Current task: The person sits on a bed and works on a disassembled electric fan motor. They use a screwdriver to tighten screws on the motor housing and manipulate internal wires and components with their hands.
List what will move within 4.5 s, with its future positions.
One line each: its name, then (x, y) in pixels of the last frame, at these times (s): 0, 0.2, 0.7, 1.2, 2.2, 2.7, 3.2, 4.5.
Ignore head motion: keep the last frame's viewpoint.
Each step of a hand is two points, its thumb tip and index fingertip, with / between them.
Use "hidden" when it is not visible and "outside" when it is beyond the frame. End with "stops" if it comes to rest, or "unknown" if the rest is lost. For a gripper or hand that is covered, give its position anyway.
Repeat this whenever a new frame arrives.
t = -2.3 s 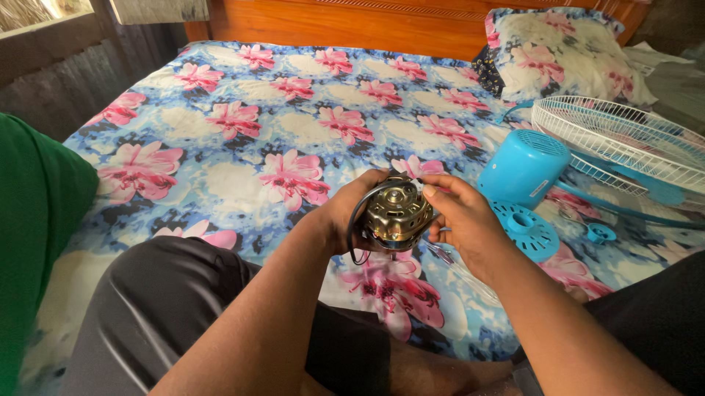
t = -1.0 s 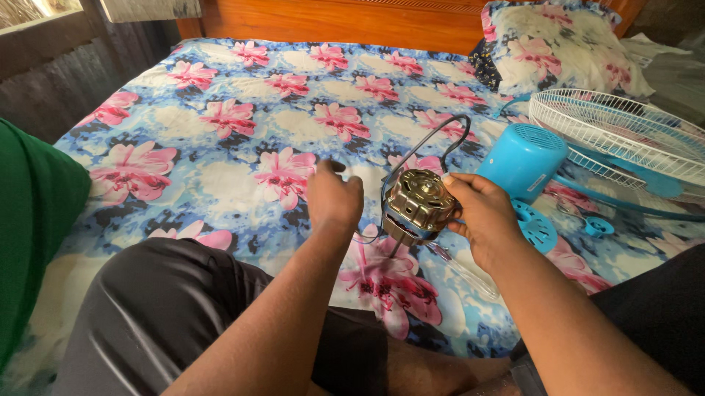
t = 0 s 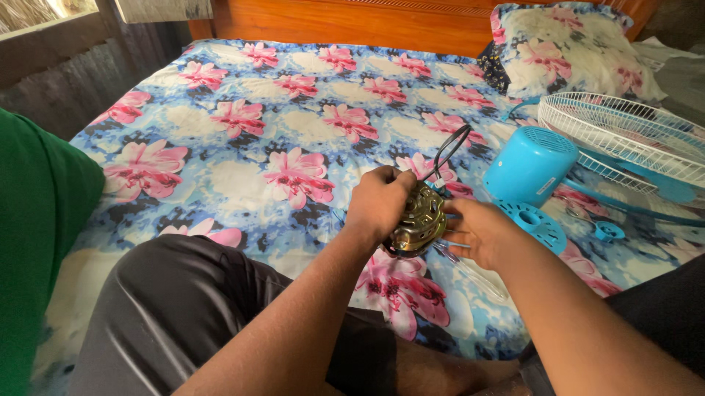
brass-colored metal fan motor: (415, 221) (417, 222) (414, 220) (413, 217) (413, 217) (422, 221) (423, 219) (384, 214)
small black capacitor: hidden hidden (452, 169) (459, 180) (464, 197) (451, 184) (448, 177) (429, 196)
left hand: (408, 178)/(404, 186) (410, 178)/(405, 187) (405, 174)/(402, 185) (405, 172)/(402, 183) (407, 175)/(407, 183) (420, 178)/(420, 183) (420, 180)/(414, 171) (372, 175)/(389, 178)
right hand: (448, 205)/(441, 210) (428, 195)/(420, 204) (463, 177)/(463, 172) (473, 170)/(467, 171) (466, 181)/(461, 181) (460, 180)/(455, 168) (461, 174)/(453, 165) (426, 181)/(416, 186)

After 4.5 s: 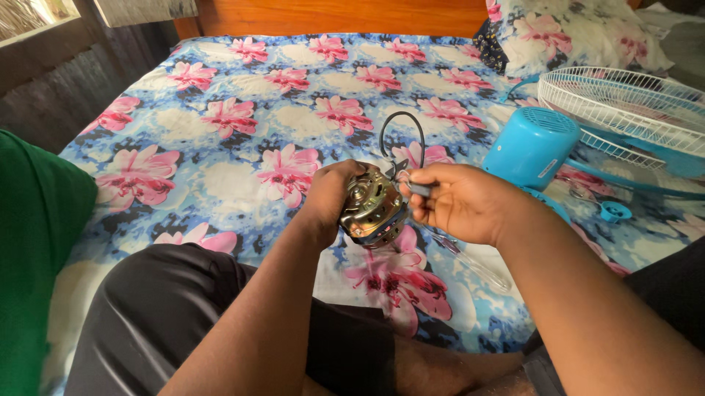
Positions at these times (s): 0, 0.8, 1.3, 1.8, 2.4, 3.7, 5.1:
brass-colored metal fan motor: (373, 209) (392, 205) (399, 206) (402, 205) (400, 206) (407, 210) (408, 209)
small black capacitor: (418, 188) (414, 169) (425, 178) (434, 171) (439, 175) (431, 168) (430, 171)
left hand: (359, 169)/(377, 172) (380, 166)/(394, 167) (388, 164)/(397, 164) (391, 164)/(399, 164) (399, 164)/(398, 157) (410, 173)/(397, 173) (416, 175)/(416, 173)
right hand: (414, 173)/(405, 179) (425, 159)/(422, 162) (422, 193)/(421, 169) (434, 186)/(429, 167) (452, 191)/(440, 172) (443, 184)/(430, 157) (453, 185)/(440, 157)

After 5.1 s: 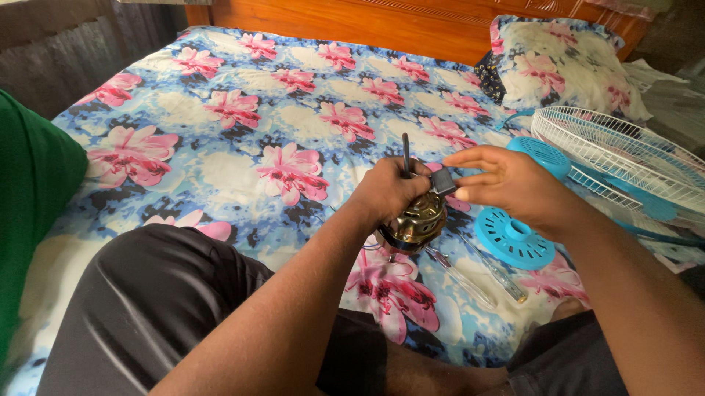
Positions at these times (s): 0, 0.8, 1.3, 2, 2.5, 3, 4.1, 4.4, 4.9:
brass-colored metal fan motor: (413, 217) (395, 212) (396, 212) (399, 214) (407, 215) (405, 215) (402, 213) stops
small black capacitor: (442, 181) (418, 171) (416, 170) (422, 171) (432, 175) (432, 183) (437, 206) (437, 207) (451, 186)
small silver screw: hidden hidden hidden hidden (462, 143) (420, 176) (433, 192) hidden hidden
left hand: (426, 185)/(424, 183) (404, 175)/(405, 175) (404, 173)/(406, 171) (409, 173)/(409, 174) (418, 178)/(417, 177) (415, 181)/(416, 181) (411, 180)/(408, 175) stops
right hand: (464, 198)/(452, 170) (441, 233)/(444, 238) (467, 225)/(465, 226) (436, 219)/(438, 215) (473, 147)/(466, 147) (432, 177)/(430, 172) (441, 191)/(441, 193) (470, 152)/(458, 151) (454, 181)/(462, 189)

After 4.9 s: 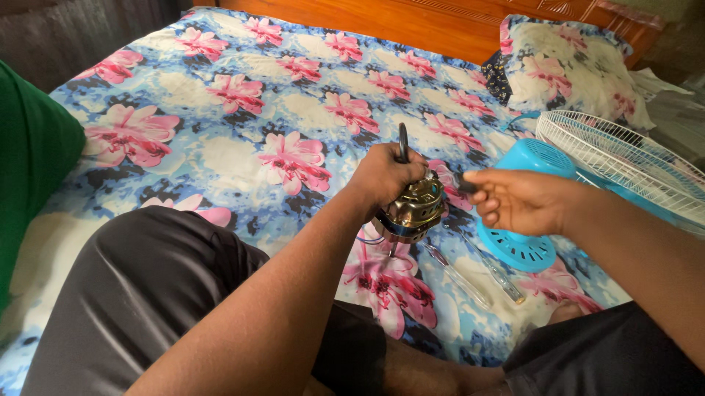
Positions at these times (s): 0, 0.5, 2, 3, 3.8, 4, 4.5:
small black capacitor: (465, 183) (458, 176) (458, 180) (457, 182) (460, 186) (461, 185) (450, 181)
left hand: (423, 171)/(423, 170) (435, 172)/(431, 175) (440, 180)/(435, 180) (441, 181)/(434, 180) (436, 174)/(433, 171) (420, 170)/(433, 169) (436, 171)/(430, 181)
right hand: (468, 178)/(476, 186) (461, 170)/(479, 176) (462, 173)/(480, 179) (479, 167)/(477, 172) (470, 177)/(474, 186) (478, 176)/(474, 182) (466, 177)/(461, 180)

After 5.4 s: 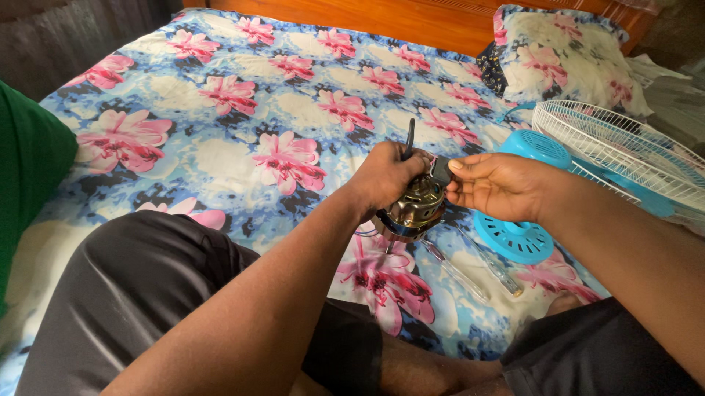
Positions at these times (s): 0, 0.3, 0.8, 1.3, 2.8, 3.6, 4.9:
small black capacitor: (441, 171) (442, 170) (452, 165) (449, 170) (450, 175) (451, 175) (449, 182)
left hand: (426, 163)/(431, 170) (425, 166)/(432, 172) (418, 161)/(428, 161) (421, 160)/(417, 166) (432, 171)/(425, 168) (433, 173)/(426, 172) (433, 173)/(432, 167)
right hand: (455, 163)/(448, 170) (453, 163)/(444, 169) (462, 158)/(461, 165) (456, 161)/(457, 169) (456, 166)/(455, 174) (465, 165)/(460, 175) (444, 174)/(448, 171)

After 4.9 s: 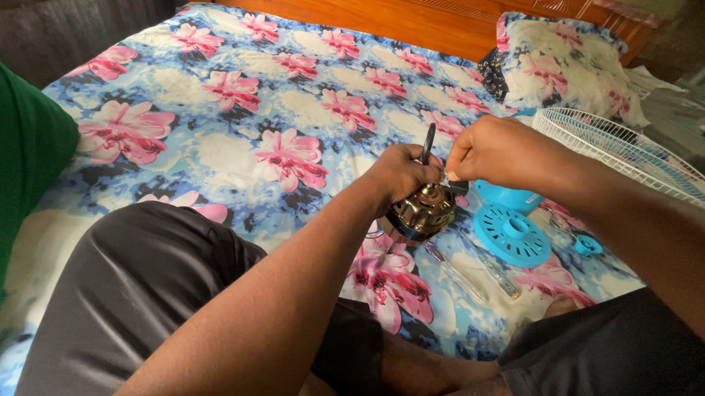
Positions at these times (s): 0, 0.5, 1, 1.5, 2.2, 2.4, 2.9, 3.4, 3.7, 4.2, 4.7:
small black capacitor: (457, 186) (461, 186) (459, 185) (457, 183) (461, 188) (459, 187) (465, 190) (470, 193) (473, 187) (469, 186) (464, 173)
right hand: (453, 178)/(456, 174) (452, 180)/(452, 178) (444, 178)/(451, 179) (450, 169)/(449, 171) (453, 174)/(451, 175) (452, 174)/(451, 175) (453, 177)/(454, 178) (462, 177)/(464, 176) (471, 174)/(465, 180) (469, 175)/(460, 184) (465, 162)/(456, 170)

